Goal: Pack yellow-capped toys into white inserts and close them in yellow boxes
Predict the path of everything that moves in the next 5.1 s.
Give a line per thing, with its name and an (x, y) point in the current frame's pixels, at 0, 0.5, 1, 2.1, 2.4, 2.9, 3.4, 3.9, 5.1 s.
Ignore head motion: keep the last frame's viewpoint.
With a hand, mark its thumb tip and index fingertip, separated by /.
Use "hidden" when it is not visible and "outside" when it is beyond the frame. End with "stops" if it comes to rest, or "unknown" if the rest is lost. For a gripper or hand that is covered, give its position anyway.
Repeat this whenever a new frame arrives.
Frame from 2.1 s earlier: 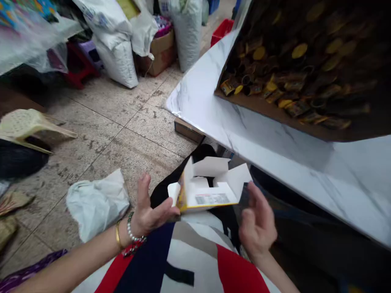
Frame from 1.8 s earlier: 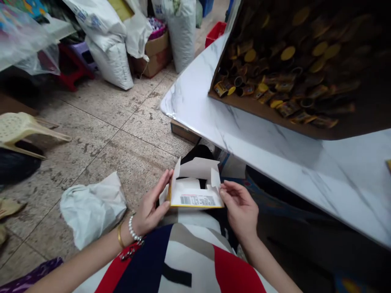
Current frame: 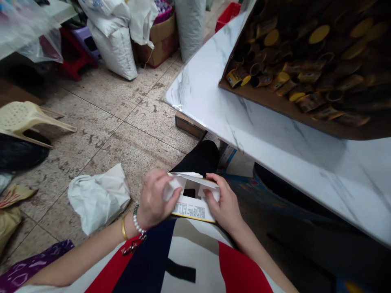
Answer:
yellow windowed box with white interior: (192, 196) (190, 193) (190, 197) (189, 191) (186, 191) (187, 191) (200, 204) (221, 84) (229, 119)
left hand: (178, 189)/(178, 176) (190, 208)/(191, 201) (177, 196)/(173, 180) (184, 203)/(182, 197) (174, 188)/(172, 179) (180, 181)/(178, 167) (159, 214)/(168, 206) (162, 146)/(159, 120) (196, 109)/(200, 105)
right hand: (208, 190)/(205, 176) (206, 213)/(199, 185) (217, 188)/(202, 183) (205, 192)/(193, 176) (198, 195)/(194, 177) (196, 183)/(197, 178) (258, 188)/(215, 171) (286, 94)/(310, 40) (263, 127)/(293, 59)

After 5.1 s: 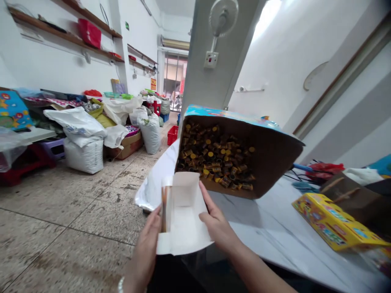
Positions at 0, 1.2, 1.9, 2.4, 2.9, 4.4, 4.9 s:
yellow windowed box with white interior: (183, 215) (201, 206) (197, 199) (202, 200) (212, 203) (207, 207) (207, 209)
yellow-capped brown toy cup: hidden hidden (217, 183) (213, 210) (222, 210) (219, 215) (218, 218)
left hand: (161, 214)/(164, 205) (186, 202)/(197, 191) (192, 197)/(187, 190) (192, 197)/(188, 185) (207, 200)/(196, 187) (193, 205)/(197, 196) (191, 206)/(195, 196)
right hand: (203, 214)/(200, 181) (209, 187)/(199, 187) (217, 188)/(213, 182) (232, 186)/(229, 182) (222, 193)/(214, 192) (213, 181)/(210, 172) (217, 186)/(206, 180)

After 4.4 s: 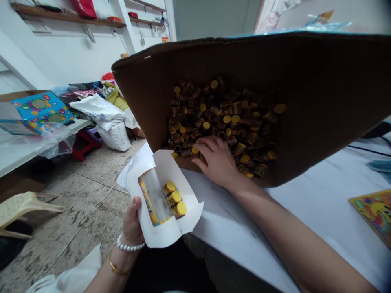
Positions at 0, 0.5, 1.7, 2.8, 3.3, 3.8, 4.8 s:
yellow windowed box with white interior: (165, 199) (166, 201) (132, 189) (138, 205) (128, 208) (130, 208) (127, 203)
yellow-capped brown toy cup: (179, 210) (180, 213) (145, 201) (148, 211) (139, 226) (142, 220) (143, 211)
yellow-capped brown toy cup: (174, 198) (175, 200) (141, 190) (145, 199) (137, 212) (138, 208) (138, 202)
yellow-capped brown toy cup: (169, 188) (170, 190) (136, 181) (142, 188) (134, 201) (136, 197) (133, 193)
yellow-capped brown toy cup: hidden hidden (131, 172) (138, 179) (131, 190) (132, 186) (127, 184)
yellow-capped brown toy cup: hidden hidden hidden (135, 167) (127, 181) (127, 177) (122, 176)
yellow-capped brown toy cup: hidden hidden hidden hidden hidden (153, 197) (139, 218)
left hand: (140, 198)/(150, 185) (138, 198)/(150, 184) (107, 190)/(124, 178) (111, 202)/(130, 189) (100, 206)/(125, 193) (100, 206)/(123, 191) (100, 207)/(116, 192)
right hand: (193, 162)/(191, 150) (204, 167)/(191, 160) (180, 157)/(186, 152) (154, 165)/(141, 161) (187, 169)/(178, 167) (153, 213)/(144, 199) (174, 153)/(179, 149)

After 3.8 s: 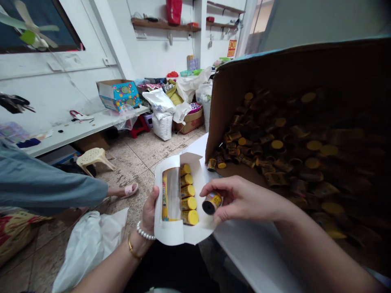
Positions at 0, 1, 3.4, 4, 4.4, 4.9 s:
yellow windowed box with white interior: (182, 199) (180, 193) (173, 181) (189, 197) (200, 188) (200, 191)
yellow-capped brown toy cup: (191, 217) (193, 209) hidden (205, 215) (217, 206) (216, 210)
yellow-capped brown toy cup: (189, 203) (189, 197) (186, 194) (202, 200) (214, 194) (212, 196)
yellow-capped brown toy cup: (188, 191) (187, 187) (183, 184) (199, 188) (211, 182) (209, 185)
yellow-capped brown toy cup: (187, 180) (183, 176) (178, 175) (196, 176) (207, 172) (205, 174)
yellow-capped brown toy cup: (185, 169) (181, 167) (174, 165) (193, 166) (203, 162) (201, 165)
yellow-capped brown toy cup: (212, 203) (187, 213) hidden (196, 221) (209, 211) (208, 214)
left hand: (159, 185)/(180, 182) (160, 186)/(175, 180) (158, 179)/(175, 171) (170, 188)/(179, 186) (180, 180)/(194, 175) (183, 182)/(200, 180)
right hand: (212, 220)/(200, 200) (228, 162)/(233, 159) (239, 156)/(236, 154) (229, 158)/(229, 151) (295, 152)/(285, 144) (274, 148)/(271, 140)

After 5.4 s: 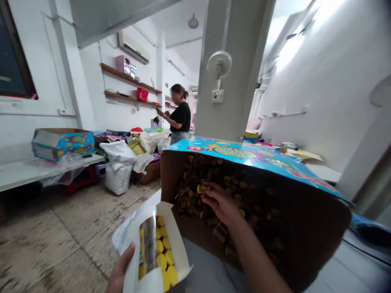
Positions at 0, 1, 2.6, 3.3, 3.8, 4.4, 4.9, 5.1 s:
yellow windowed box with white interior: (156, 251) (161, 260) (136, 280) hidden hidden (143, 258) (148, 262) (150, 262)
yellow-capped brown toy cup: (172, 275) (175, 282) hidden hidden hidden hidden hidden hidden
yellow-capped brown toy cup: (164, 281) (167, 290) hidden hidden hidden hidden hidden hidden
yellow-capped brown toy cup: (203, 189) (169, 217) hidden hidden hidden hidden hidden hidden
yellow-capped brown toy cup: hidden hidden hidden (202, 243) (195, 227) hidden hidden hidden
yellow-capped brown toy cup: hidden hidden hidden hidden hidden (200, 260) (216, 268) (173, 242)
left hand: (140, 249)/(157, 238) (144, 244)/(164, 242) (112, 268)/(126, 254) unknown
right hand: (205, 191)/(203, 184) (169, 220)/(175, 212) outside (205, 242)/(203, 239) (196, 229)/(199, 219) (155, 264)/(154, 247) (225, 282)/(218, 254) (181, 249)/(182, 229)

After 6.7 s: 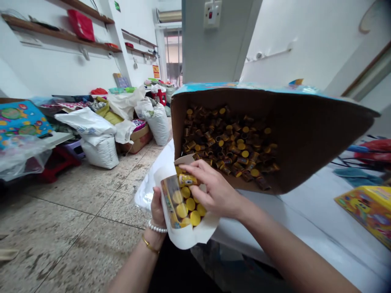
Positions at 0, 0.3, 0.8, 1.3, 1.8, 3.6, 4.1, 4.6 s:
yellow windowed box with white interior: (185, 203) (184, 202) (187, 201) (185, 205) (185, 204) hidden hidden (191, 184)
yellow-capped brown toy cup: hidden hidden (246, 175) (178, 173) (174, 170) hidden hidden hidden
right hand: (192, 184)/(178, 169) (205, 174)/(202, 161) (242, 175)/(241, 164) (175, 186)/(173, 165) (174, 175)/(176, 173) unknown

